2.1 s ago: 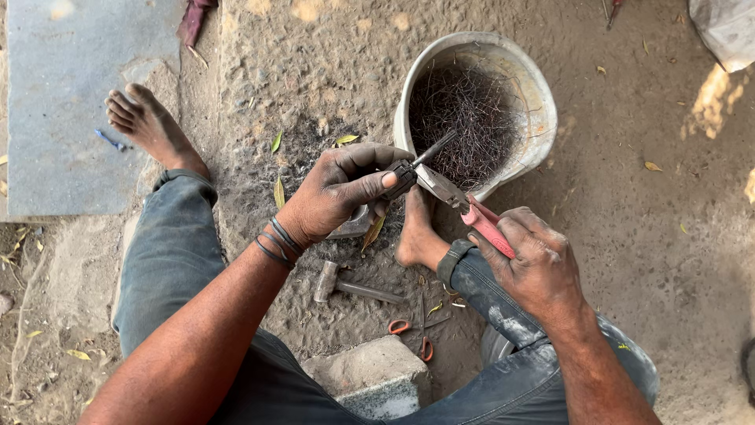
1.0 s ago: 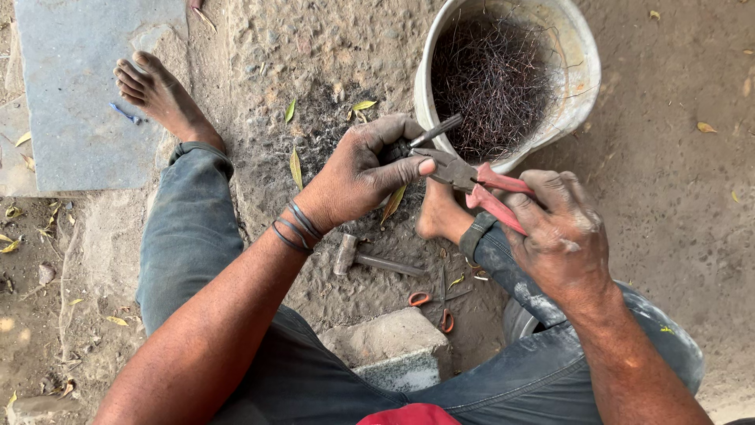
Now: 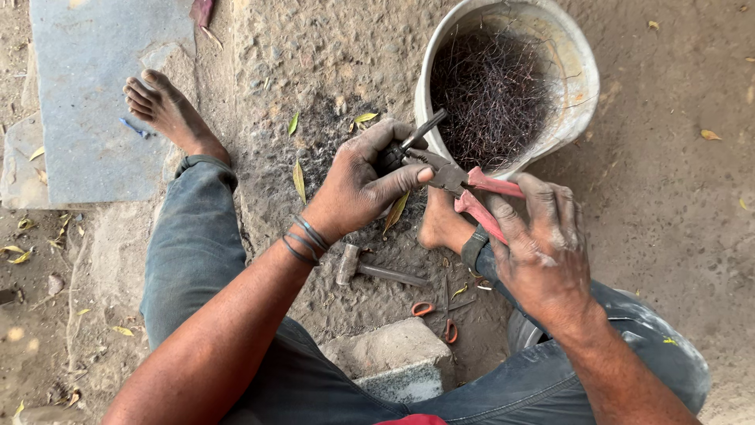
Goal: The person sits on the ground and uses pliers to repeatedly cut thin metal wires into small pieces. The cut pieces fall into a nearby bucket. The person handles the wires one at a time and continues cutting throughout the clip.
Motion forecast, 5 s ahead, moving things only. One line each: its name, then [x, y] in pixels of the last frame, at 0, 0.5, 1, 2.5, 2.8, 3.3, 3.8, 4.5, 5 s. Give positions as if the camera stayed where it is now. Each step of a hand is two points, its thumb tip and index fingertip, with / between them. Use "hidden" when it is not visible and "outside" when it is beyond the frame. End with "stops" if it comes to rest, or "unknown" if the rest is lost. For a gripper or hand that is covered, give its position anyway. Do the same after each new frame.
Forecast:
red-handled pliers: [467, 190] [462, 213] [453, 215] [457, 192] [457, 191] [444, 202] [485, 202] [504, 169] [479, 171]
dark motor armature with metal shaft: [398, 152] [397, 160] [402, 160] [396, 141] [398, 141] [386, 149] [392, 147] [377, 132] [382, 127]
left hand: [428, 177]/[417, 147] [428, 186]/[429, 155] [394, 131]/[420, 148] [418, 165]/[402, 114] [427, 156]/[410, 107] [378, 116]/[399, 149] [361, 110]/[415, 137] [352, 99]/[393, 122] [354, 94]/[396, 108]
right hand: [496, 236]/[494, 197] [464, 256]/[474, 248] [465, 266]/[455, 265] [452, 235]/[457, 203] [454, 228]/[464, 198] [444, 246]/[450, 231] [491, 264]/[475, 273] [490, 211]/[487, 181] [470, 217]/[471, 189]

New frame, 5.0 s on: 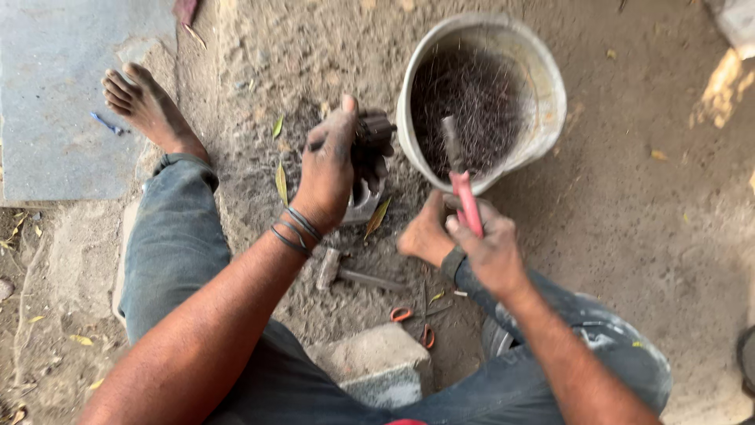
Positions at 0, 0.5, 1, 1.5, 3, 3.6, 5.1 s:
red-handled pliers: [460, 178] [435, 182] [433, 192] [503, 158] [471, 182] [458, 191] [448, 198]
dark motor armature with metal shaft: [370, 132] [380, 136] [389, 132] [384, 137] [399, 142] [397, 145] [384, 141]
left hand: [346, 98]/[384, 115] [360, 114]/[395, 118] [359, 100]/[408, 119] [346, 95]/[407, 125] [424, 173]/[410, 133] [409, 175]/[397, 122] [400, 157]/[379, 126]
right hand: [451, 222]/[452, 196] [437, 220]/[438, 179] [435, 239]/[435, 216] [488, 199]/[475, 202] [468, 219]/[473, 183] [469, 241]/[463, 196] [453, 238]/[457, 209]

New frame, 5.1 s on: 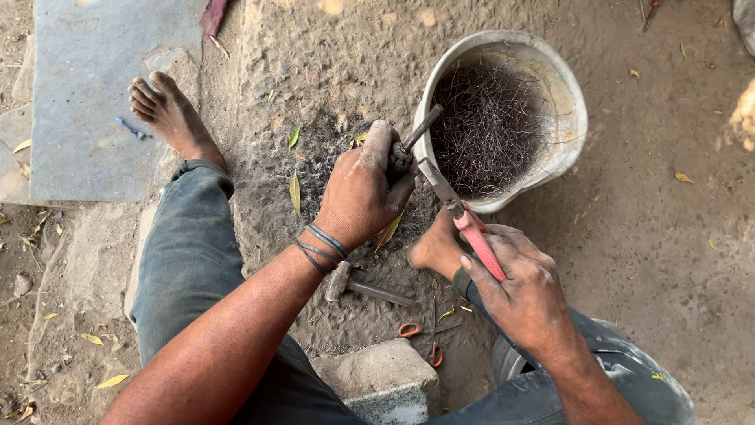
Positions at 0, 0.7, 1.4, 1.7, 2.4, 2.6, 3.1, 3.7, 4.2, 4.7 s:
red-handled pliers: [462, 216] [450, 223] [457, 215] [455, 216] [467, 212] [468, 209] [464, 219] [478, 210] [475, 214] [482, 210]
dark motor armature with metal shaft: [400, 156] [402, 156] [405, 154] [405, 159] [402, 161] [406, 163] [406, 164] [415, 165] stops
left hand: [415, 173]/[395, 141] [410, 171]/[405, 143] [417, 177]/[412, 141] [411, 176]/[406, 142] [409, 188]/[417, 147] [415, 197]/[422, 157] [431, 186]/[427, 159] [430, 194]/[422, 149] [427, 196]/[422, 145] [429, 193]/[427, 143]
right hand: [467, 258]/[472, 228] [448, 271]/[454, 256] [458, 258]/[466, 234] [460, 265]/[472, 233] [471, 254]/[475, 215] [476, 249]/[478, 212] [466, 251]/[474, 225] [479, 247]/[486, 219] [476, 254]/[484, 223] [482, 250]/[490, 218]

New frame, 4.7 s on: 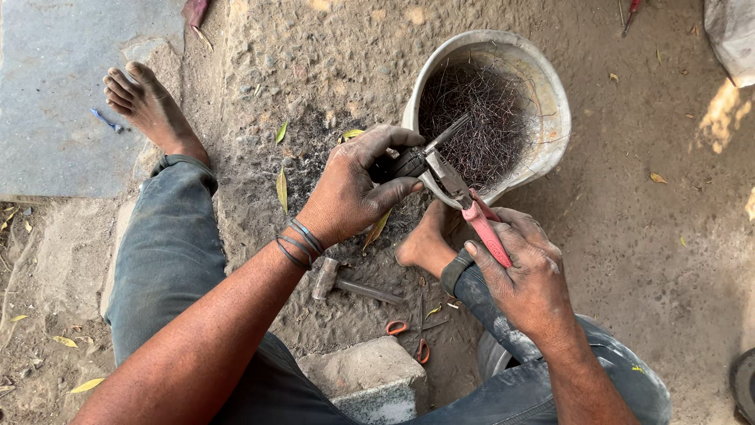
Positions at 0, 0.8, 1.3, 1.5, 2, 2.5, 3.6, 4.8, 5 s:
red-handled pliers: [472, 208] [460, 223] [454, 221] [454, 223] [452, 228] [446, 220] [431, 231] [439, 240] [432, 244]
dark motor armature with metal shaft: [408, 162] [398, 169] [402, 158] [406, 155] [409, 155] [398, 145] [371, 133] [403, 178] [402, 174]
left hand: [420, 190]/[418, 140] [405, 196]/[402, 153] [406, 173]/[415, 142] [401, 164]/[415, 138] [394, 158]/[414, 141] [399, 141]/[409, 143] [358, 102]/[392, 112] [432, 183]/[441, 174] [430, 179]/[433, 171]
right hand: [471, 247]/[479, 215] [464, 260]/[476, 240] [455, 268]/[456, 272] [460, 270]/[453, 281] [464, 274]/[458, 288] [444, 265]/[452, 251] [433, 275]/[421, 264] [450, 283]/[449, 282] [430, 282]/[437, 279]

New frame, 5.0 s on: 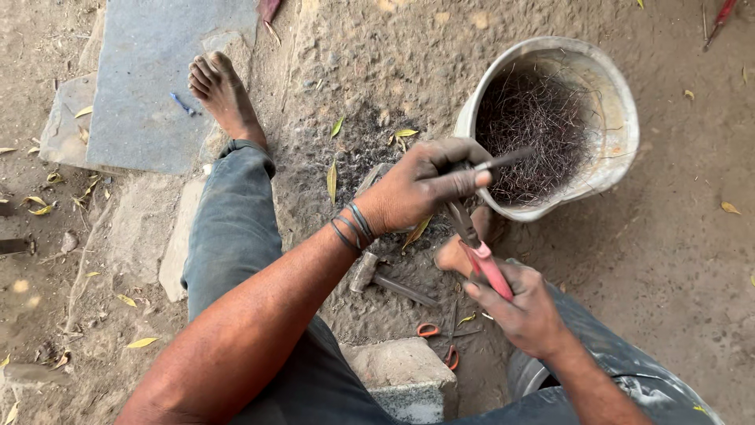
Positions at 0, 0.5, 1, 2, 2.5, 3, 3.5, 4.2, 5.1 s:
red-handled pliers: [477, 249] [466, 232] [458, 240] [471, 226] [477, 215] [464, 232] [429, 246] [466, 291] [474, 266]
dark motor armature with metal shaft: [458, 175] [436, 161] [438, 144] [442, 158] [431, 149] [429, 147] [428, 146] [438, 161] [441, 194]
left hand: [487, 183]/[489, 175] [441, 137]/[451, 148] [448, 126]/[457, 129] [447, 127]/[458, 142] [449, 115]/[451, 124] [433, 90]/[439, 112] [429, 87]/[434, 113] [443, 89]/[476, 121] [485, 160]/[481, 165]
right hand: [472, 287]/[479, 285] [470, 259]/[473, 237] [453, 281]/[450, 259] [474, 249]/[483, 233] [481, 251]/[487, 242] [467, 276]/[463, 287] [429, 292]/[426, 321] [470, 338]/[474, 318] [481, 317]/[466, 315]

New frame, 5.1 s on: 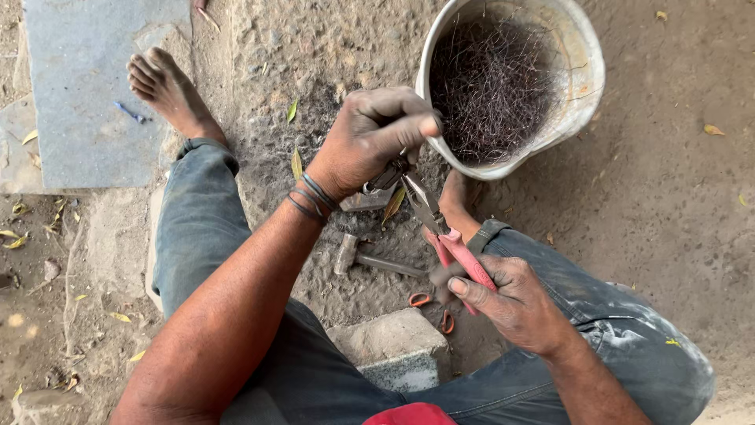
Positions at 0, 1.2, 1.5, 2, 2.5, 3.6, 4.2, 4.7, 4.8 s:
red-handled pliers: [444, 235] [457, 215] [470, 207] [473, 205] [479, 197] [506, 212] [471, 202] stops
dark motor armature with metal shaft: [393, 169] [421, 140] [424, 132] [417, 134] [418, 151] [419, 154] [420, 147] [420, 136] [422, 130]
left hand: [430, 127]/[430, 132] [419, 140]/[429, 114] [425, 164]/[432, 104] [430, 164]/[434, 117] [445, 173]/[435, 142] [424, 177]/[432, 140] [440, 181]/[428, 128] [435, 131]/[431, 128] [428, 126]/[423, 126]
right hand: [455, 284]/[442, 284] [461, 261]/[450, 279] [463, 255]/[454, 246] [467, 247]/[476, 217] [491, 243]/[495, 204] [488, 261]/[491, 227] [468, 243]/[479, 225] [469, 248]/[484, 225] [464, 252]/[481, 236]

